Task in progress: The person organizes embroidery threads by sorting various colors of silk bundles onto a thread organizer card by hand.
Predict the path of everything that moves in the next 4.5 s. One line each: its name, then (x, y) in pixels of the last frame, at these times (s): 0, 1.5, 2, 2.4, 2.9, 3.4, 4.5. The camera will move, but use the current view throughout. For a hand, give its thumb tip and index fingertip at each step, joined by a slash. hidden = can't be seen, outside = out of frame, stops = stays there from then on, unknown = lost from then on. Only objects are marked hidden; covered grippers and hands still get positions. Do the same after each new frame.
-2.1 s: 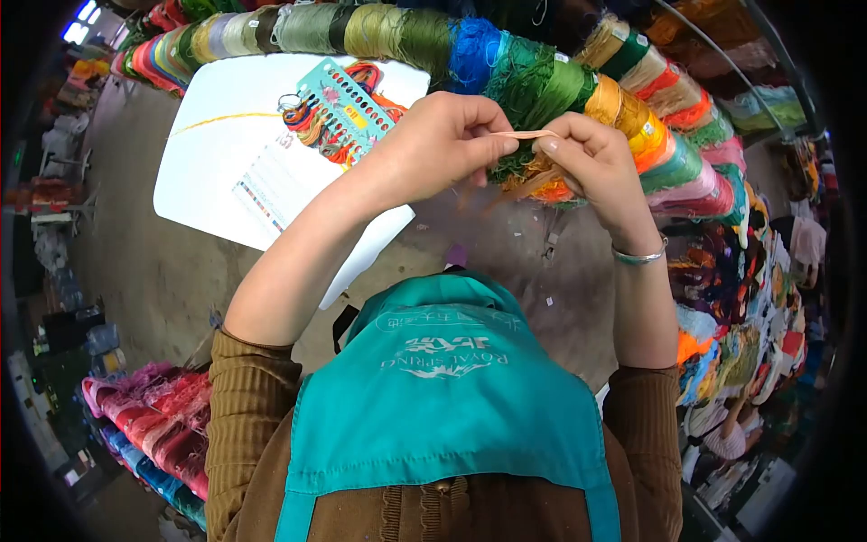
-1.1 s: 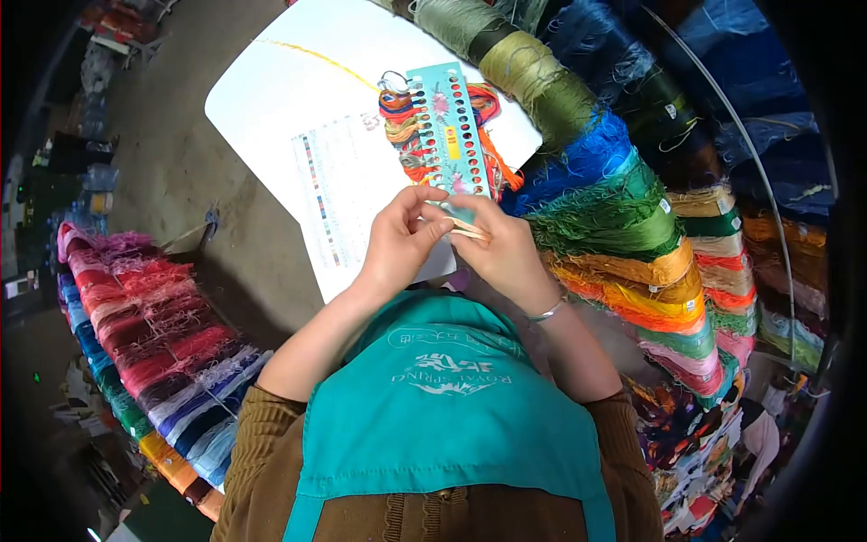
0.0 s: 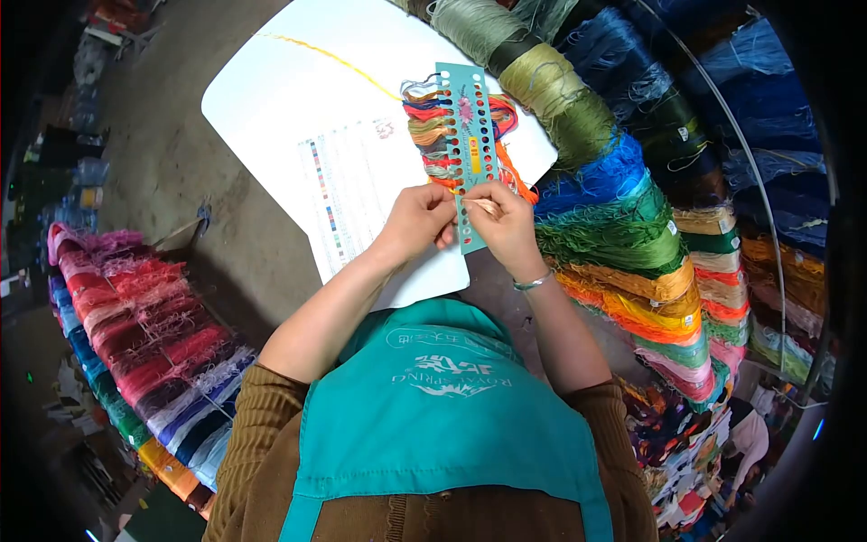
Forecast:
teal thread organizer card: (469, 152) (459, 154) (466, 149) (464, 153) (462, 150) (463, 149) (468, 130)
peach thread bundle: (477, 203) (453, 204) (454, 186) (317, 181) (369, 199) (386, 193) (368, 80)
left hand: (455, 204)/(461, 208) (445, 209)/(448, 219) (455, 195)/(451, 199) (213, 170)/(212, 170) (374, 206)/(367, 197) (344, 191)/(335, 192) (326, 227)/(325, 200)
right hand: (467, 204)/(469, 199) (445, 202)/(463, 189) (451, 184)/(458, 177) (448, 177)/(459, 180) (450, 199)/(451, 190) (441, 202)/(450, 189) (482, 128)/(483, 123)

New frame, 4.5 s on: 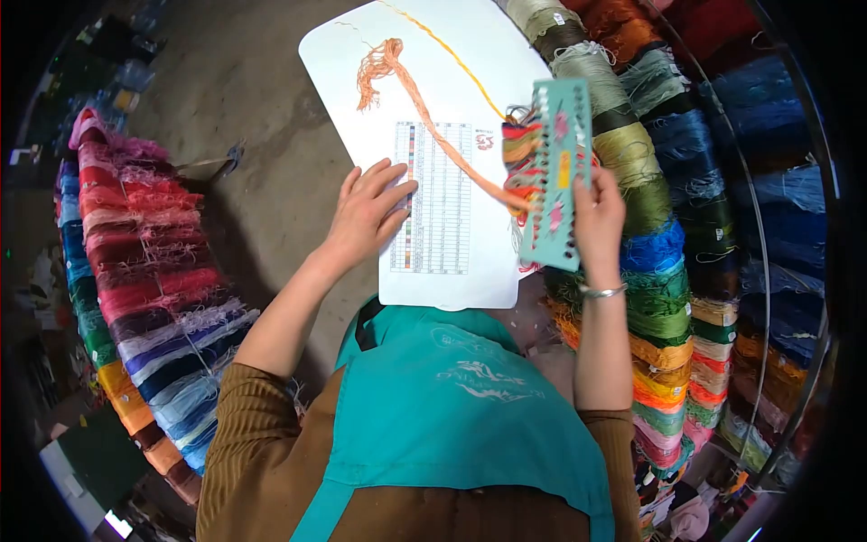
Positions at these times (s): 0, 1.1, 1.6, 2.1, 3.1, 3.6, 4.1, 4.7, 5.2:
teal thread organizer card: (559, 173) (545, 175) (542, 178) (515, 164) (483, 150) stops
printed color chart sheet: (446, 206) (446, 206) (446, 206) (446, 206) (446, 206) (446, 206) (403, 73) stops
left hand: (403, 212)/(412, 187) (400, 213)/(412, 192) (401, 211)/(417, 188) (371, 146)/(389, 133) (364, 89)/(383, 79) (367, 60)/(388, 51) (369, 30)/(385, 23) outside unknown
right hand: (579, 179)/(579, 174) (568, 189)/(570, 183) (546, 221)/(569, 195) (499, 210)/(521, 188) outside/(723, 6) (726, 6)/(728, 8) (727, 6)/(727, 6) (732, 14)/(732, 14) (733, 10)/(731, 9)

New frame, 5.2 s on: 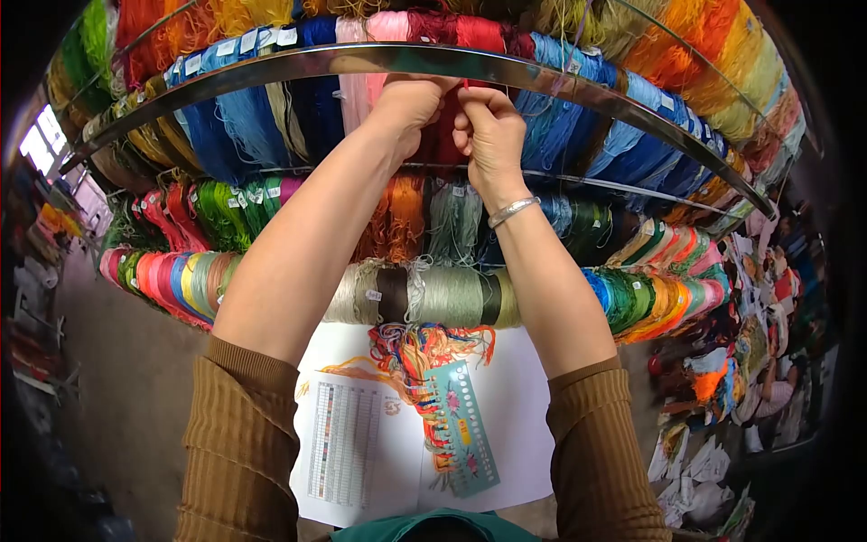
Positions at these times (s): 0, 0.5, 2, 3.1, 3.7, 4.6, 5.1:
red thread bundle: (465, 84) (465, 87) (604, 522) hidden (537, 469) (539, 464) (469, 446)
left hand: (456, 73)/(458, 80) (459, 80)/(462, 84) (474, 144)/(477, 95) (539, 488)/(541, 481) (452, 499)/(445, 484) (444, 480)/(448, 481) (462, 480)/(466, 484)
right hand: (465, 95)/(461, 95) (472, 93)/(465, 91) (644, 501)/(642, 502) (525, 508)/(519, 460) (478, 485)/(476, 483) (462, 477)/(466, 469) (459, 470)/(460, 461)

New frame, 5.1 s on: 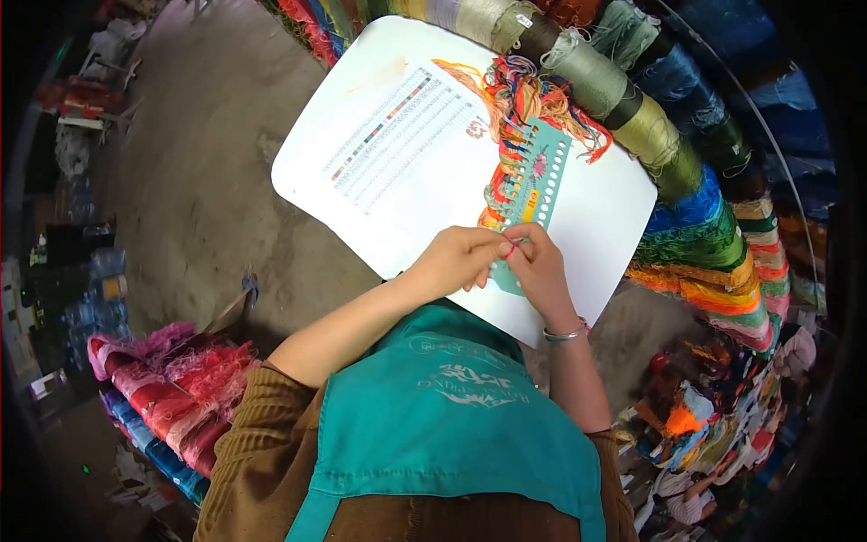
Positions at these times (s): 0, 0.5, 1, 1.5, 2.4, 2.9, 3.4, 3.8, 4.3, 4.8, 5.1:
teal thread organizer card: (530, 203) (526, 203) (526, 202) (516, 199) (511, 207) stops
red thread bundle: (518, 243) (421, 207) (399, 186) stops
light pink thread bundle: hidden hidden hidden hidden hidden outside outside outside (705, 233) (703, 298) (691, 364)
printed color chart sheet: (406, 156) (406, 156) (413, 152) (407, 141) (404, 128) stops
left hand: (503, 254)/(501, 266) (351, 166)/(342, 177) (352, 151)/(368, 129) (388, 154)/(392, 118) (389, 156)/(392, 116) unknown
right hand: (502, 245)/(509, 239) (507, 247)/(515, 232) (504, 243)/(514, 230) (491, 216)/(496, 204) outside outside outside outside (659, 348)/(659, 344) (650, 406)/(647, 404) (716, 373)/(710, 362)

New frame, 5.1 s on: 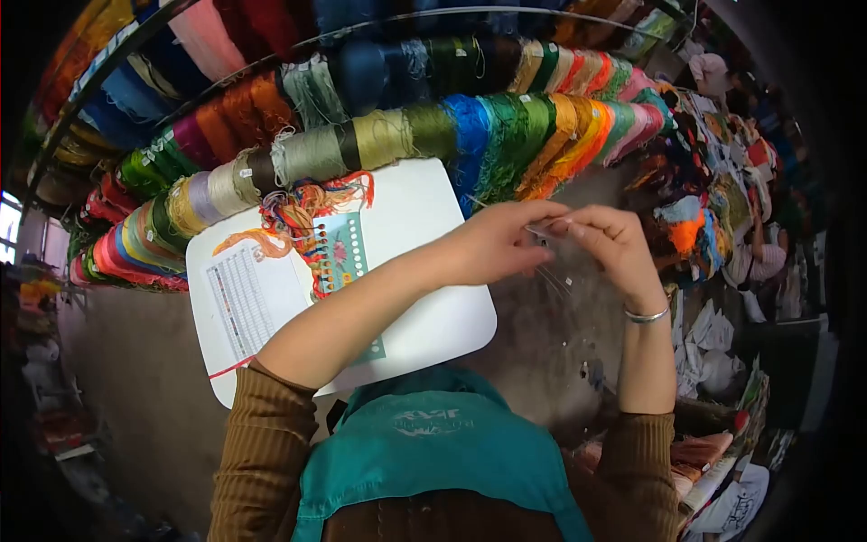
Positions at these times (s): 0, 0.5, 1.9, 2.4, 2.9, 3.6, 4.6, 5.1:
teal thread organizer card: (347, 278) (347, 278) (347, 278) (347, 278) (347, 278) (345, 288) (339, 288) (336, 292)
light pink thread bundle: (545, 251) (557, 216) (548, 271) (497, 250) (427, 299) (434, 320) (434, 321) (243, 361)
left hand: (539, 249)/(553, 229) (527, 190)/(514, 197) (684, 213)/(672, 215) (539, 216)/(546, 198) (329, 313)/(327, 296) (330, 346)/(339, 343) (342, 346)/(339, 348) (158, 368)/(159, 380)
right hand: (577, 229)/(563, 228) (584, 249)/(579, 252) (548, 287)/(539, 268) (505, 223)/(521, 149) (347, 321)/(346, 313) (349, 343)/(348, 339) (338, 343)/(343, 331) (342, 343)/(344, 325)

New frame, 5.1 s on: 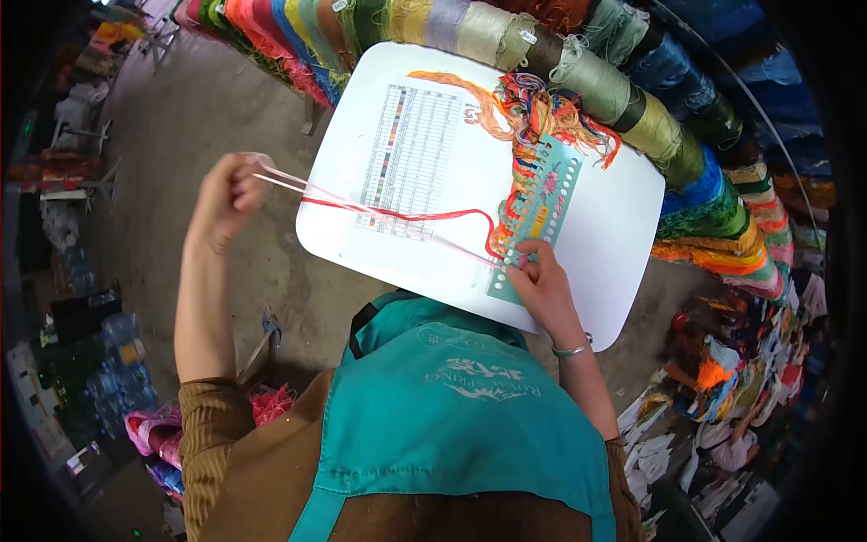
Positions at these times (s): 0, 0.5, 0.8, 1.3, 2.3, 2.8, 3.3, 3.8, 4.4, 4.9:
teal thread organizer card: (538, 220) (537, 221) (536, 218) (537, 214) (614, 216) hidden (702, 112) (523, 171) (517, 162) (517, 162)
light pink thread bundle: (379, 214) (420, 240) (420, 240) (420, 240) (420, 240) (420, 240) hidden hidden hidden hidden
left hand: (249, 157)/(240, 173) (359, 178)/(369, 155) (371, 179)/(385, 157) (372, 179)/(388, 156) (377, 178)/(392, 160) (372, 172)/(388, 151) (357, 140)/(372, 118) (360, 133)/(376, 114) (360, 133)/(377, 112) unknown
right hand: (512, 273)/(522, 256) (551, 232)/(572, 212) (543, 211)/(575, 193) (528, 191)/(572, 169) (606, 245)/(617, 223) unknown

